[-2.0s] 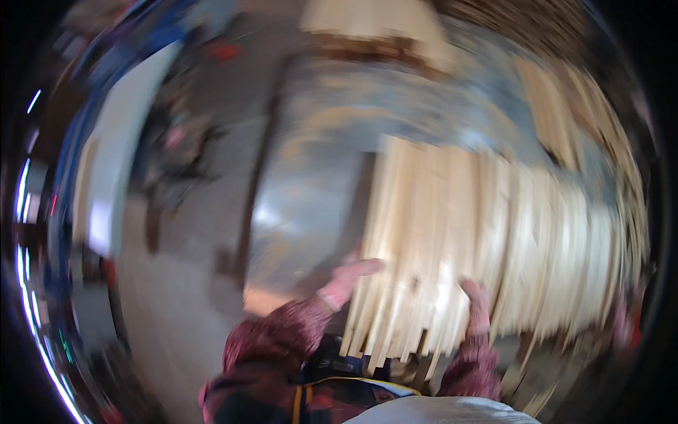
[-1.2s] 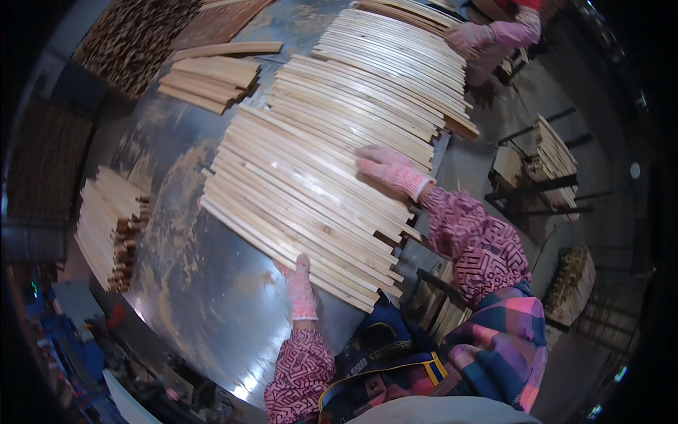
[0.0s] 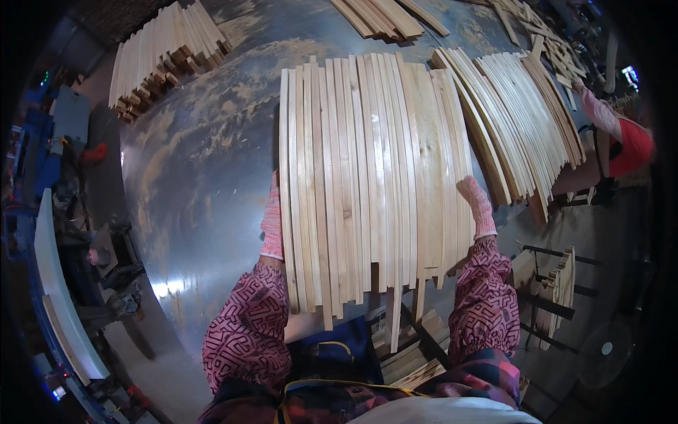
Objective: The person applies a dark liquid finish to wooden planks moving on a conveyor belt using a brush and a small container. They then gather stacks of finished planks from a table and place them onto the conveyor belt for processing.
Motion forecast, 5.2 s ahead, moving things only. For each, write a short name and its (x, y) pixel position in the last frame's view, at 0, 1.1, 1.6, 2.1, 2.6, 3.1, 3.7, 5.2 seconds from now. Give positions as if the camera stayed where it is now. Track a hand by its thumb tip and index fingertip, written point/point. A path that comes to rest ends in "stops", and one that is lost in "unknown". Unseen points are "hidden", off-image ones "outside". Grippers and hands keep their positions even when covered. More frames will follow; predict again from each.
large bundle of pale wooden strips: (373, 180) (244, 319) (230, 349) (137, 358) (92, 342) (81, 338) (82, 331) (84, 351)
thin bundle of wooden strips: (66, 341) (66, 341) (66, 341) (66, 341) (66, 341) (67, 327) (64, 324) hidden
left hand: (282, 192)/(281, 175) (190, 327)/(187, 316) (198, 356)/(197, 345) (125, 366)/(122, 355) (78, 343)/(73, 338) (73, 340)/(68, 333) (68, 339)/(69, 336) (87, 360)/(76, 343)

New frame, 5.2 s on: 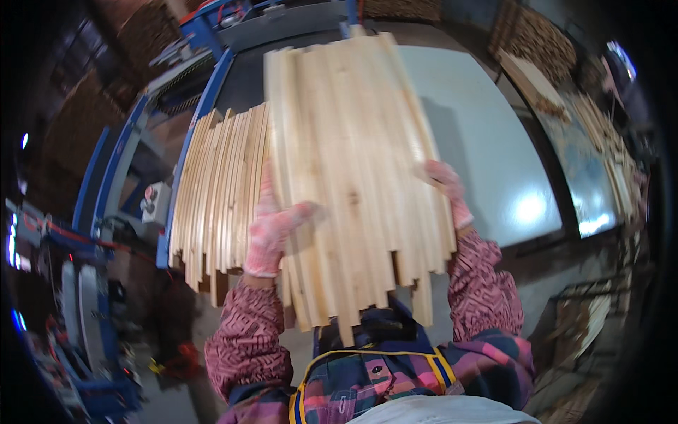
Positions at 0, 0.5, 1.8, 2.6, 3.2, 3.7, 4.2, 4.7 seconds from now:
large bundle of pale wooden strips: (355, 180) (297, 172) (292, 56) stops
medium bundle of wooden strips: hidden hidden (429, 142) (426, 152) (430, 158) (433, 173) (421, 179) (438, 210)
left hand: (308, 207)/(276, 164) (319, 158)/(297, 145) (165, 259)/(157, 255) (173, 197)/(159, 186) (160, 207)/(145, 194) (395, 225)/(374, 196) (407, 229)/(375, 205) (392, 260)/(375, 240)
right hand: (430, 168)/(412, 168) (406, 145)/(420, 136) (414, 168)/(425, 143) (406, 182)/(426, 157) (421, 205)/(444, 177) (486, 192)/(489, 179) (456, 209)/(460, 196) (487, 268)/(480, 258)

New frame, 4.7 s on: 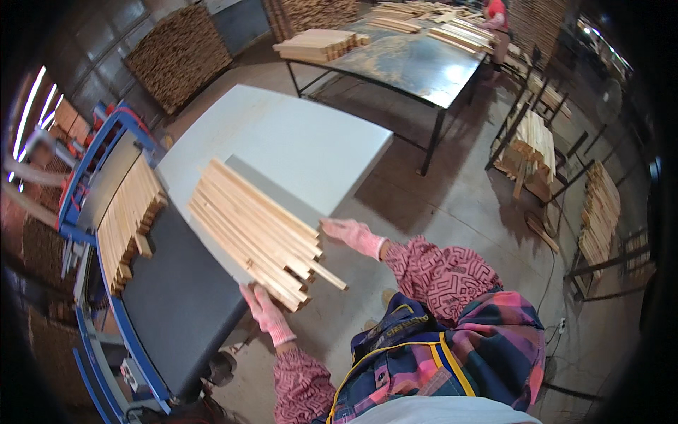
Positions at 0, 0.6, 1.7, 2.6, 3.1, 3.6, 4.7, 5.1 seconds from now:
second large bundle of pale wooden strips: (461, 37) (461, 37) (461, 37) (461, 37) (461, 37) (463, 34) (459, 48) (446, 59)
medium bundle of wooden strips: (257, 231) (245, 239) stops
left hand: (260, 288)/(246, 284) (427, 255)/(414, 246) (457, 132)/(452, 133) (453, 73)/(448, 76) (451, 60)/(442, 59) (458, 42)/(450, 46) (452, 63)/(441, 60) (428, 77)/(417, 77)
right hand: (330, 229)/(328, 224) (477, 250)/(475, 250) (500, 159)/(499, 166) (492, 76)/(493, 82) (493, 50)/(494, 51) (484, 44)/(490, 49) (476, 50)/(483, 56) (468, 64)/(471, 71)

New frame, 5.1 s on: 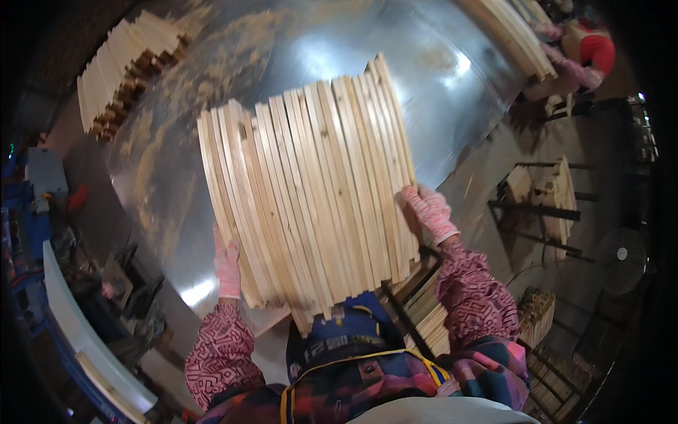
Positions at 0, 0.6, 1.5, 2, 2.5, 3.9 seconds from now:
second large bundle of pale wooden strips: (312, 196) (312, 222) (288, 313) (253, 368) (154, 387) (116, 402)
left hand: (236, 239)/(219, 222) (220, 244)/(212, 227) (232, 308)/(249, 301) (220, 384)/(220, 365) (141, 396)/(139, 386) (115, 396)/(111, 393)
right hand: (409, 187)/(418, 185) (434, 207)/(439, 195) unknown

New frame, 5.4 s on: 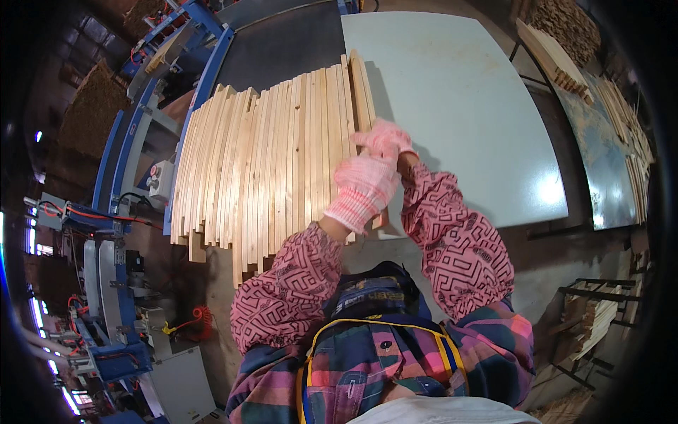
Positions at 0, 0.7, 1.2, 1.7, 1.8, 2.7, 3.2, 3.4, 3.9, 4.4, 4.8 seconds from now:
small bunch of a few wooden strips: (366, 122) (394, 144) (417, 156) (419, 154) (417, 152) (431, 139) (409, 203) (409, 203) hidden hidden hidden
left hand: (382, 177)/(380, 163) (371, 201)/(366, 186) (432, 257)/(422, 248) (381, 229)/(406, 211) (385, 240)/(407, 217) (160, 178)/(151, 166) (184, 209)/(170, 197) (287, 301)/(283, 291) (400, 349)/(408, 346) (417, 385)/(420, 378) (388, 418)/(390, 415)
right hand: (350, 138)/(372, 138) (399, 133)/(398, 138) (415, 160)/(435, 146) (410, 148)/(438, 121) (406, 151)/(435, 123) (418, 151)/(447, 124) (334, 306)/(350, 295) (329, 356)/(344, 345) (378, 413)/(381, 416) (350, 402)/(346, 397) (321, 409)/(321, 408)

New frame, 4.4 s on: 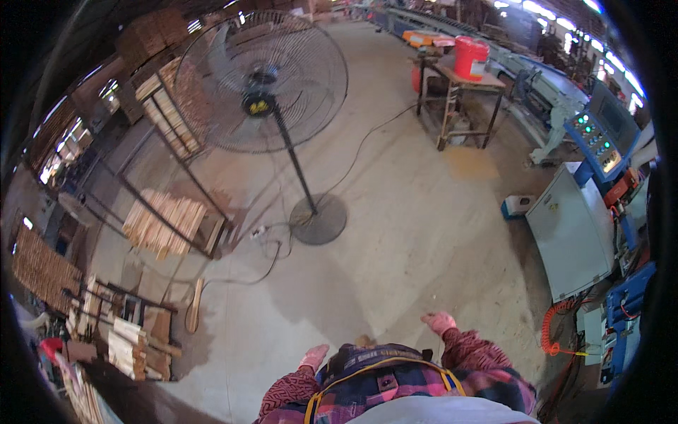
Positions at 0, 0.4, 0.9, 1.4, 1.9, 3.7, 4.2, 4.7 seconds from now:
left hand: (329, 347)/(326, 349) (356, 269)/(354, 270) (362, 209)/(359, 217) (341, 189)/(339, 194) (407, 209)/(402, 213) (417, 222)/(413, 229) (371, 198)/(367, 202) (381, 196)/(379, 204)
right hand: (423, 319)/(428, 317) (451, 267)/(452, 267) (407, 139)/(410, 145) (312, 80)/(313, 85) (274, 70)/(275, 73) (343, 170)/(342, 174) (313, 131)/(315, 135) (336, 154)/(337, 158)

